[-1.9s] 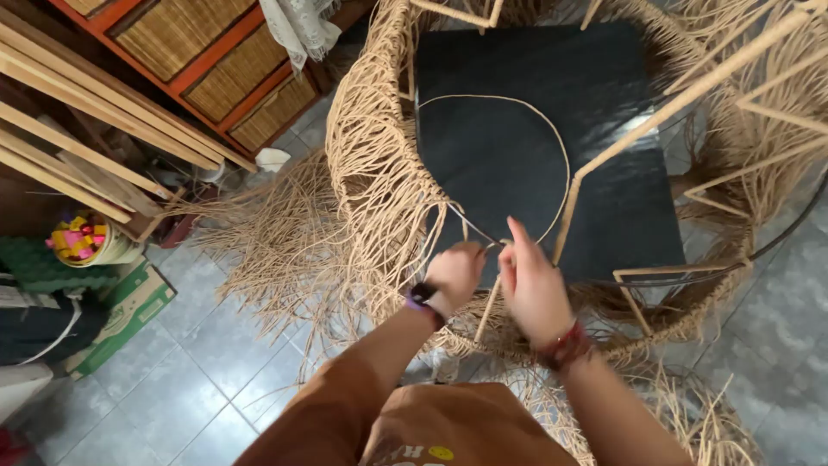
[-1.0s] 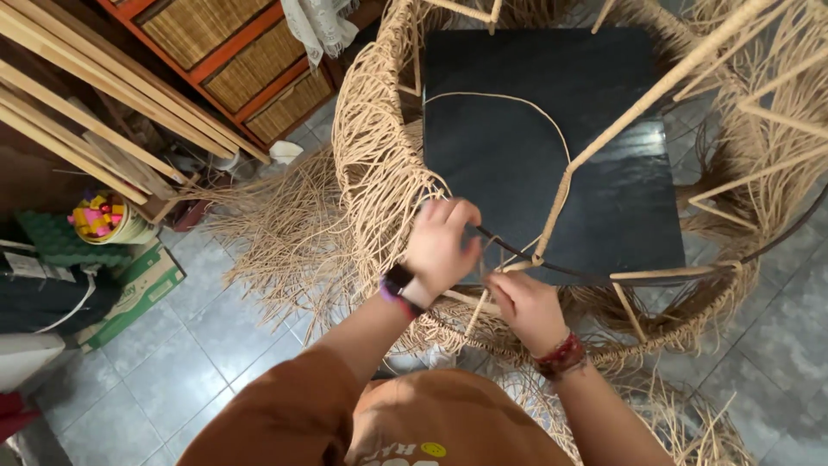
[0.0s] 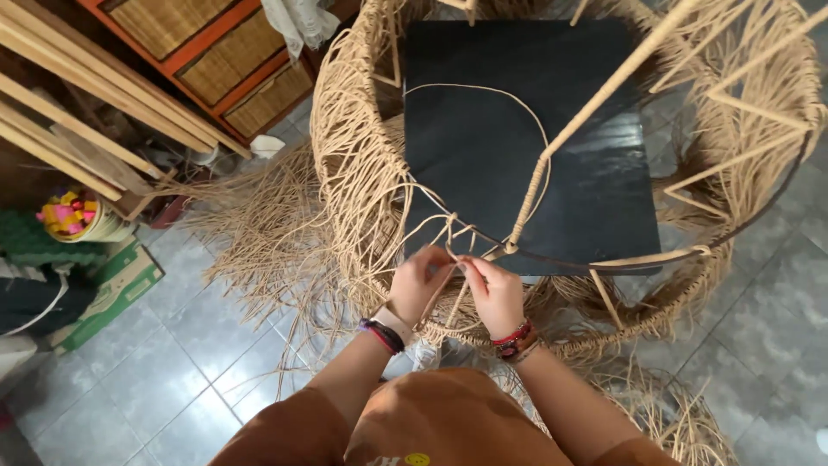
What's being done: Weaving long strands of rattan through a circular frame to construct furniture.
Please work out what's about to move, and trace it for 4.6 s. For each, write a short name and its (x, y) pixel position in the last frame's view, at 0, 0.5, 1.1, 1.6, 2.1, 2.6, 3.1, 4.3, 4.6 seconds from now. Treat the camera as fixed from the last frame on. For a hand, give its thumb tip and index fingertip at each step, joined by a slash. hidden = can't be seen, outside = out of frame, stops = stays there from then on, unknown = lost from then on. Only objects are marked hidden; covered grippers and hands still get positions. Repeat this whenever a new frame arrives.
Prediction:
thin tan rattan strand: (455, 256) (451, 268) (450, 263) (456, 261) (450, 257) (451, 263) (451, 264) (453, 246) (461, 225)
left hand: (454, 268)/(451, 260) (438, 346)/(451, 362) (445, 362)/(453, 367) (456, 334)/(463, 338) (444, 263)/(457, 274) (442, 338)/(436, 345) (425, 338)/(427, 345) (448, 257)/(455, 253) (450, 181)/(457, 186)
right hand: (468, 262)/(459, 257) (456, 265)/(446, 259) (455, 262)/(443, 255) (453, 264)/(445, 255) (462, 267)/(454, 257) (459, 259)/(446, 253) (458, 256)/(442, 252) (466, 265)/(452, 272) (471, 281)/(455, 287)

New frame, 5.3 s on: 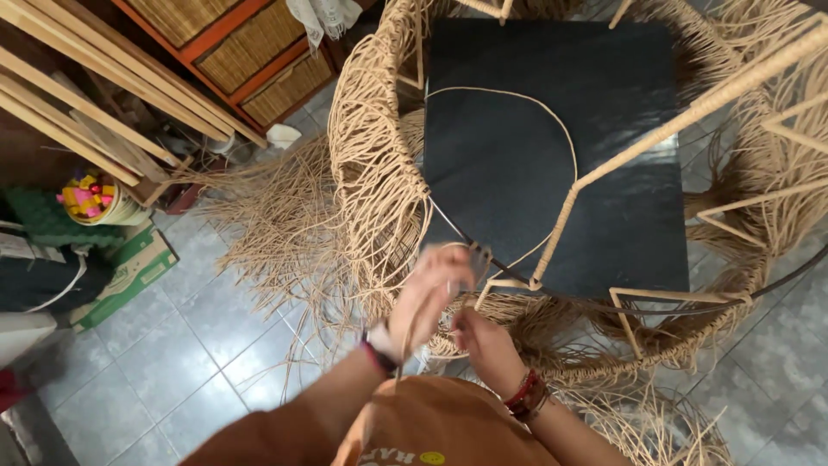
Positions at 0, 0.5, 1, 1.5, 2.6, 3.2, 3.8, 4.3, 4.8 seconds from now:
thin tan rattan strand: (471, 274) (470, 276) (416, 226) (401, 228) hidden hidden hidden hidden hidden
left hand: (459, 272)/(457, 267) (472, 289)/(473, 315) (413, 250)/(432, 235) (353, 281)/(353, 274) outside outside outside outside outside
right hand: (461, 324)/(455, 331) (501, 270)/(501, 258) (446, 219)/(451, 212) (470, 290)/(486, 249) outside outside outside outside outside

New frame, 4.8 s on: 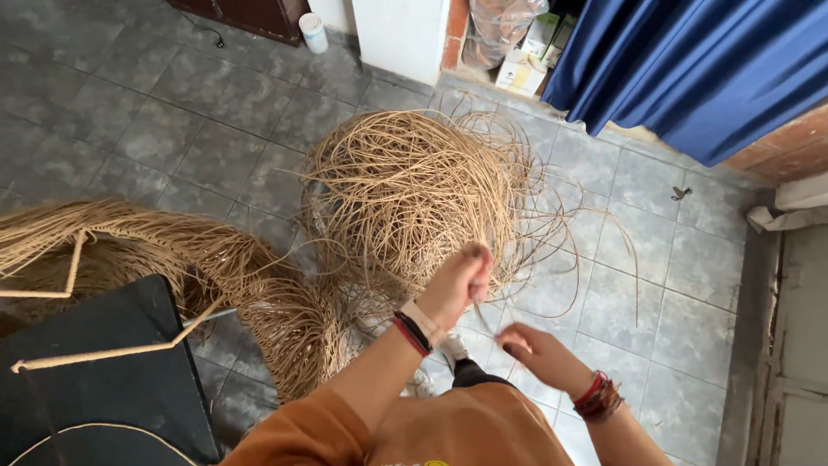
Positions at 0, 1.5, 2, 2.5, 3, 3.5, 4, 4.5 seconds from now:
thin tan rattan strand: (483, 315) (511, 297) (472, 286) (470, 290) (496, 286) (427, 259) (312, 388) outside
left hand: (480, 251)/(490, 267) (506, 317)/(510, 334) (465, 232)/(491, 241) (426, 206)/(441, 215) (461, 283)/(448, 305) (298, 326)/(294, 333) outside outside
right hand: (503, 343)/(496, 337) (528, 245)/(506, 234) (477, 303)/(463, 327) (507, 331)/(485, 349) (531, 304)/(523, 299) (555, 235)/(559, 247) (360, 288)/(365, 284) outside

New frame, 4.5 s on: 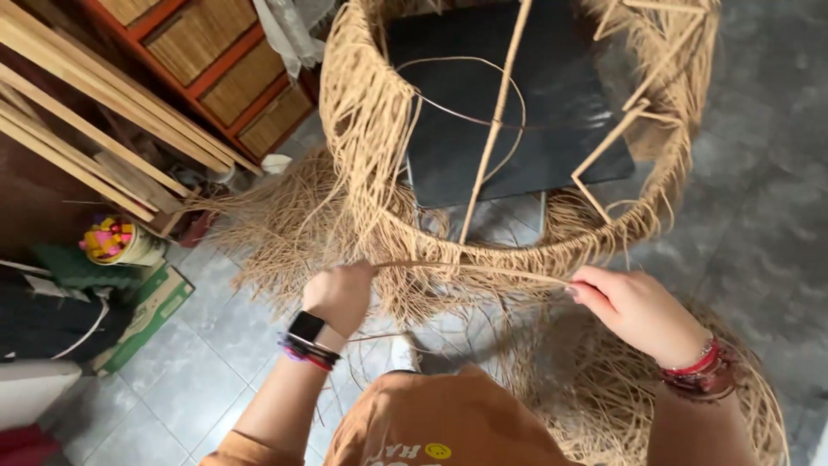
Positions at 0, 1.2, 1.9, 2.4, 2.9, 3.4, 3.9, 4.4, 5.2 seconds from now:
thin tan rattan strand: (472, 269) (418, 162) (427, 149) (434, 65) (456, 118) (457, 130) (460, 133) (449, 142) (438, 133)
left hand: (366, 270)/(363, 286) (413, 180)/(413, 150) (377, 164)/(384, 152) (439, 139)/(451, 129) (447, 148)/(445, 152) (442, 134)/(451, 136) (458, 148)/(458, 135) (435, 164)/(444, 163) (453, 157)/(456, 167)
right hand: (580, 292)/(572, 296) (432, 161)/(420, 163) (477, 143)/(466, 148) (482, 81)/(475, 83) (454, 128)/(459, 92) (456, 159)/(461, 166) (466, 150)/(461, 153) (456, 145)/(455, 142) (442, 137)/(437, 136)

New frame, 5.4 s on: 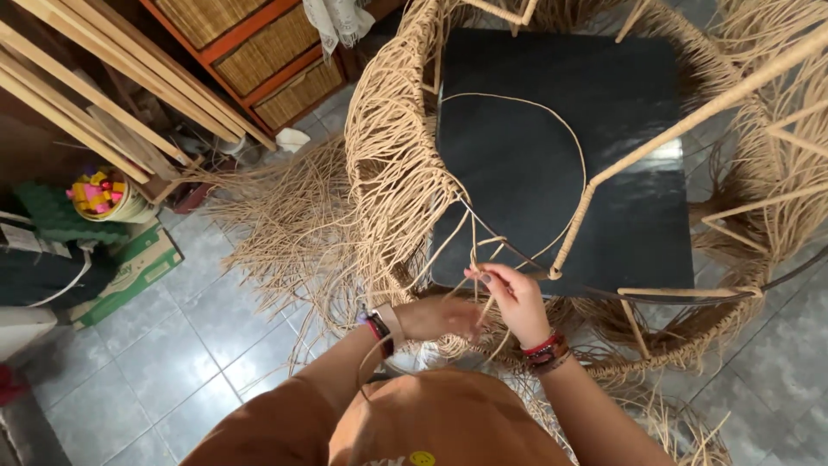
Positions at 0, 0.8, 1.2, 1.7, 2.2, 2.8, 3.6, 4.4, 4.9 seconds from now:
thin tan rattan strand: (475, 269) (476, 256) (474, 258) (474, 256) (475, 266) (476, 259) (476, 257) (499, 239) (496, 237)
left hand: (472, 333)/(477, 335) (463, 304)/(462, 309) (448, 352)/(448, 357) (464, 290)/(486, 277) (459, 344)/(446, 344) (445, 340)/(431, 352) (476, 279)/(477, 258) (508, 188)/(498, 192) (509, 187)/(497, 189)
right hand: (476, 275)/(470, 267) (472, 273)/(466, 252) (477, 271)/(471, 254) (479, 272)/(473, 257) (476, 273)/(467, 259) (476, 272)/(468, 261) (471, 282)/(464, 277) (497, 293)/(485, 297) (491, 296)/(477, 301)

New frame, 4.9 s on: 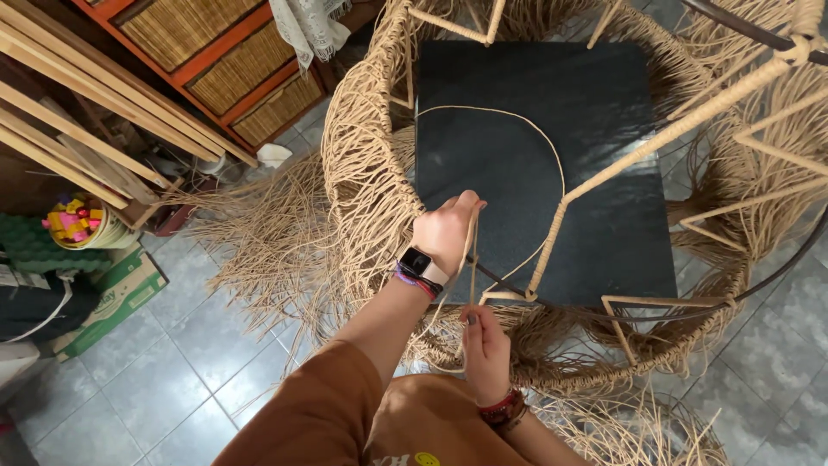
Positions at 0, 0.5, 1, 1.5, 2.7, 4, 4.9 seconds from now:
thin tan rattan strand: (474, 259) (460, 281) (460, 274) (381, 226) hidden hidden hidden
left hand: (484, 207)/(472, 209) (441, 286)/(442, 293) (451, 295)/(459, 305) (339, 248)/(329, 222) outside outside outside
right hand: (472, 319)/(458, 324) (459, 342)/(443, 346) (486, 283)/(488, 270) (430, 225)/(438, 225) outside outside outside

